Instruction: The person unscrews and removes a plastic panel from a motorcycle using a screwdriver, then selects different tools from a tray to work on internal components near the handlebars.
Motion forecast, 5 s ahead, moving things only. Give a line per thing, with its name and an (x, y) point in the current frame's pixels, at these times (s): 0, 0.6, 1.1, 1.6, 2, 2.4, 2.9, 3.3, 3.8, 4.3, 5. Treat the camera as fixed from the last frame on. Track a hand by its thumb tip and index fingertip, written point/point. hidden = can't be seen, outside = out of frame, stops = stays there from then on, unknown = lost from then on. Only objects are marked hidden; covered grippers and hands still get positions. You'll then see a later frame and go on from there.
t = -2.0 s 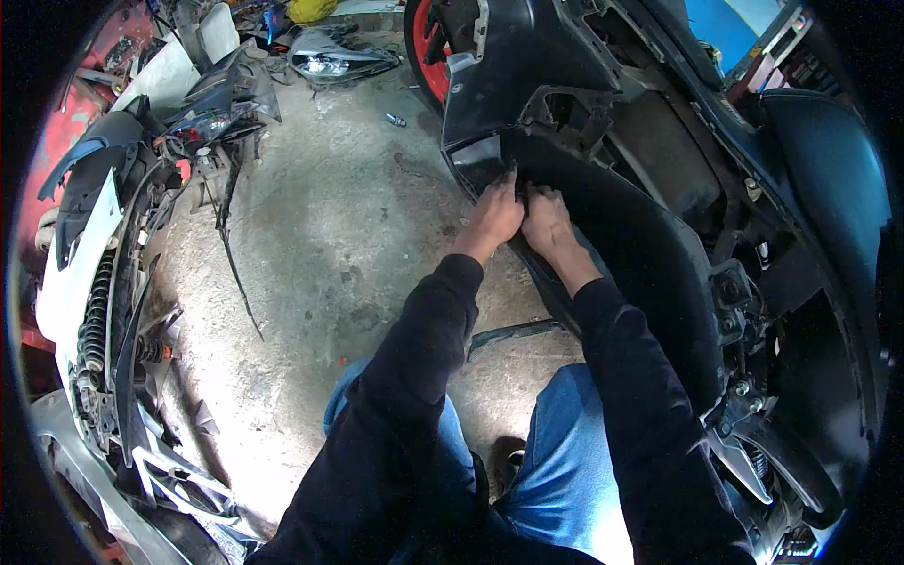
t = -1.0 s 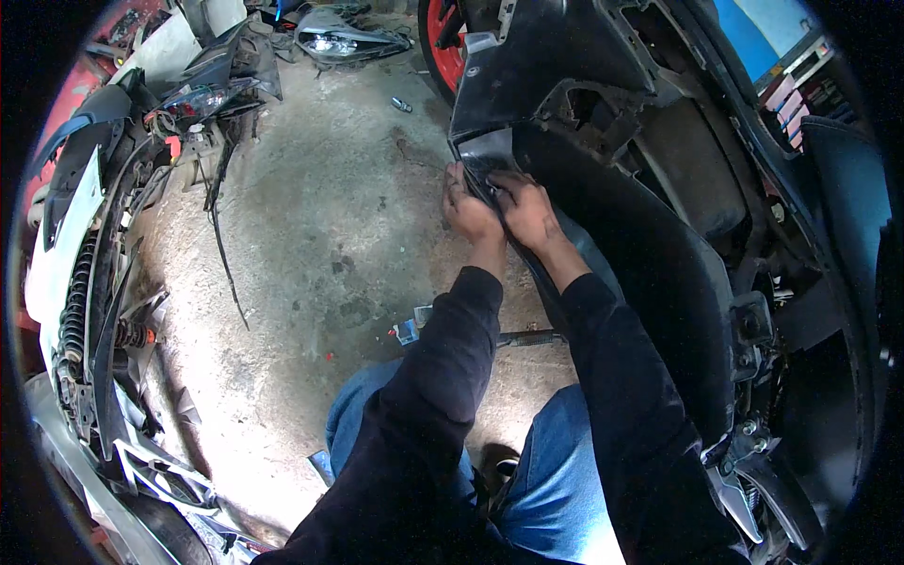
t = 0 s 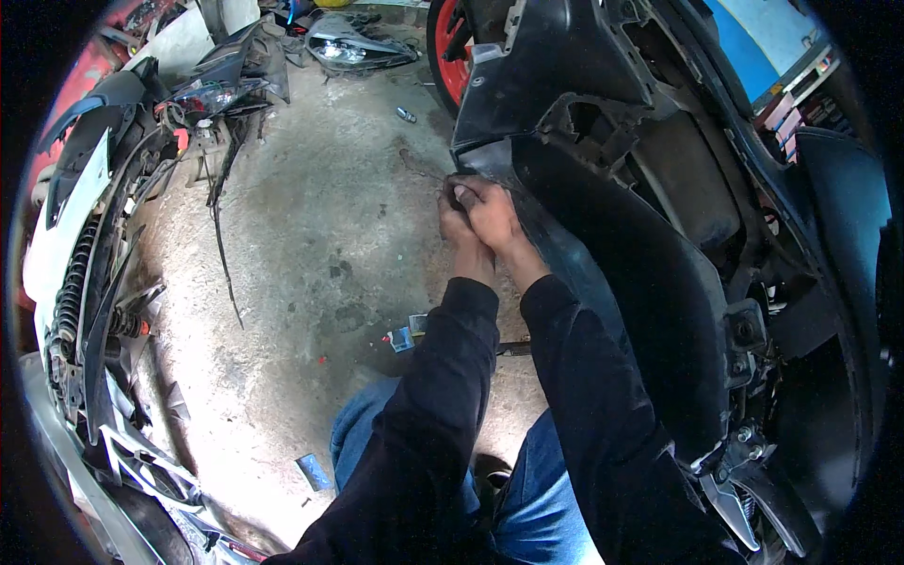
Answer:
bunch of metal bolts and small wrenches: (460, 195) (472, 219) (464, 224) (428, 220) (406, 227) (407, 228) (409, 226) (404, 220) (418, 214) (363, 321) (398, 464)
left hand: (439, 192)/(457, 172) (438, 210)/(450, 186) (435, 210)/(449, 194) (409, 194)/(420, 188) (387, 195)/(399, 192) (390, 195)/(400, 192) (394, 193)/(403, 191) (394, 186)/(402, 184) (410, 187)/(419, 183) (341, 289)/(351, 278) (375, 429)/(387, 409)
right hand: (460, 187)/(456, 179) (522, 173)/(517, 168) (490, 205)/(503, 183) (482, 213)/(502, 192) (462, 191)/(477, 160) (483, 183)/(491, 164) (509, 195)/(506, 183) (495, 195)/(507, 176) (494, 190)/(501, 185) (552, 185)/(554, 172) (426, 354)/(428, 339)

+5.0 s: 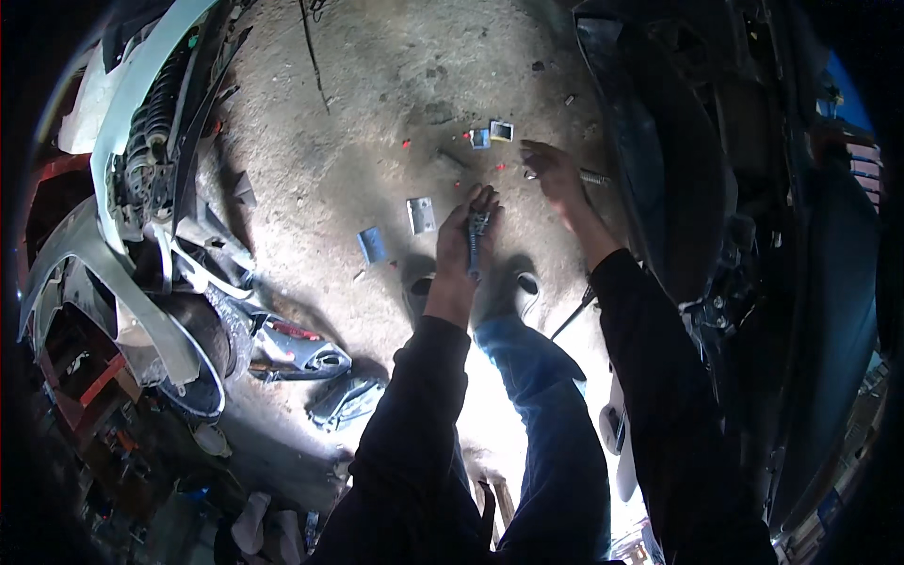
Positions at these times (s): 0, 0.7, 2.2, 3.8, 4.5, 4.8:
bunch of metal bolts and small wrenches: (476, 232) (623, 361) hidden (817, 503) (873, 249) (794, 146)
left hand: (467, 199)/(477, 187) (634, 354)/(587, 304) (797, 494)/(799, 479) (803, 498)/(781, 485) (831, 219)/(831, 201) (747, 139)/(743, 124)
right hand: (521, 151)/(519, 142) (595, 341)/(568, 312) (788, 492)/(784, 483) (803, 491)/(801, 491) (838, 187)/(837, 195) (753, 107)/(749, 109)

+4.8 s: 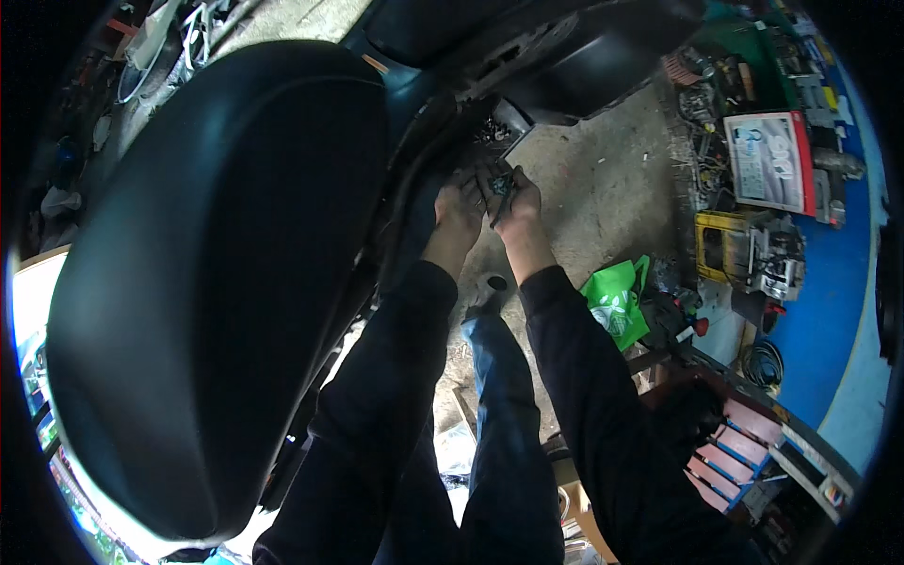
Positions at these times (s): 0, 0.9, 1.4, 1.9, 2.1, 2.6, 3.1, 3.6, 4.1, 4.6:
bunch of metal bolts and small wrenches: (500, 186) (502, 126) (489, 130) (489, 130) (489, 130) hidden hidden hidden hidden hidden
left hand: (454, 169)/(474, 166) (456, 148)/(453, 138) (443, 178)/(433, 167) (457, 189)/(454, 181) (466, 200)/(442, 174) (282, 366)/(222, 267) (252, 379)/(244, 253) (240, 351)/(234, 256) (233, 355)/(238, 260) (240, 370)/(229, 282)
right hand: (517, 167)/(498, 156) (512, 117)/(498, 107) (512, 148)/(502, 144) (483, 175)/(479, 153) (487, 199)/(472, 142) (361, 302)/(285, 132) unknown

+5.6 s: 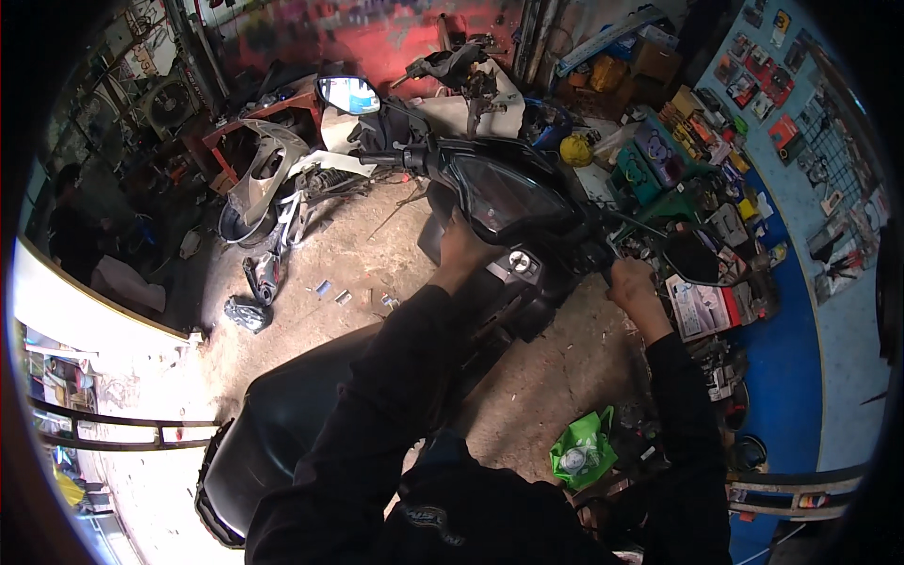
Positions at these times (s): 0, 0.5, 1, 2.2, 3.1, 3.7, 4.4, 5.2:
black scooter handlebar with dashboard and mirrors: (506, 195) (509, 194) (510, 197) (514, 202) (513, 197) (498, 204) (487, 197) (456, 207)
left hand: (505, 250)/(451, 206) (504, 257)/(461, 217) (503, 256)/(459, 218) (483, 230)/(455, 209) (426, 102)/(367, 120) (345, 90)/(350, 89) (480, 125)/(467, 113) (691, 267)/(679, 244)
right hand: (608, 295)/(619, 278) (615, 306)/(623, 285) (614, 304)/(624, 286) (636, 256)/(637, 234) (675, 272)/(665, 242) (666, 282)/(669, 254) (646, 277)/(650, 234) (704, 290)/(701, 264)

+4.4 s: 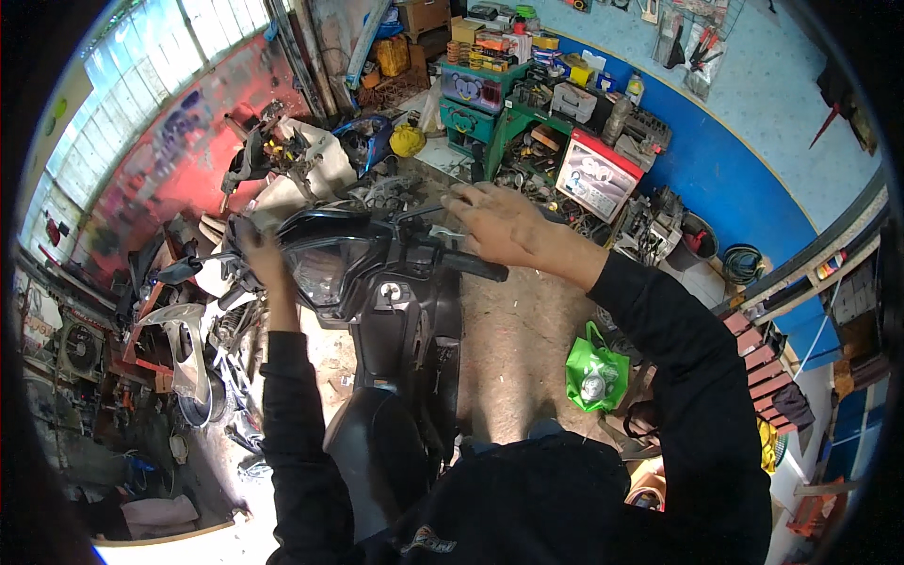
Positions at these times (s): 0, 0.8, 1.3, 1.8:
black scooter handlebar with dashboard and mirrors: (328, 263) (313, 288) stops
left hand: (269, 222)/(257, 218) (516, 190)/(495, 177) (542, 131)/(535, 120) (563, 110)/(557, 105)
right hand: (476, 237)/(451, 198) (566, 186)/(547, 166) (576, 120)/(572, 112) (571, 113)/(569, 109)

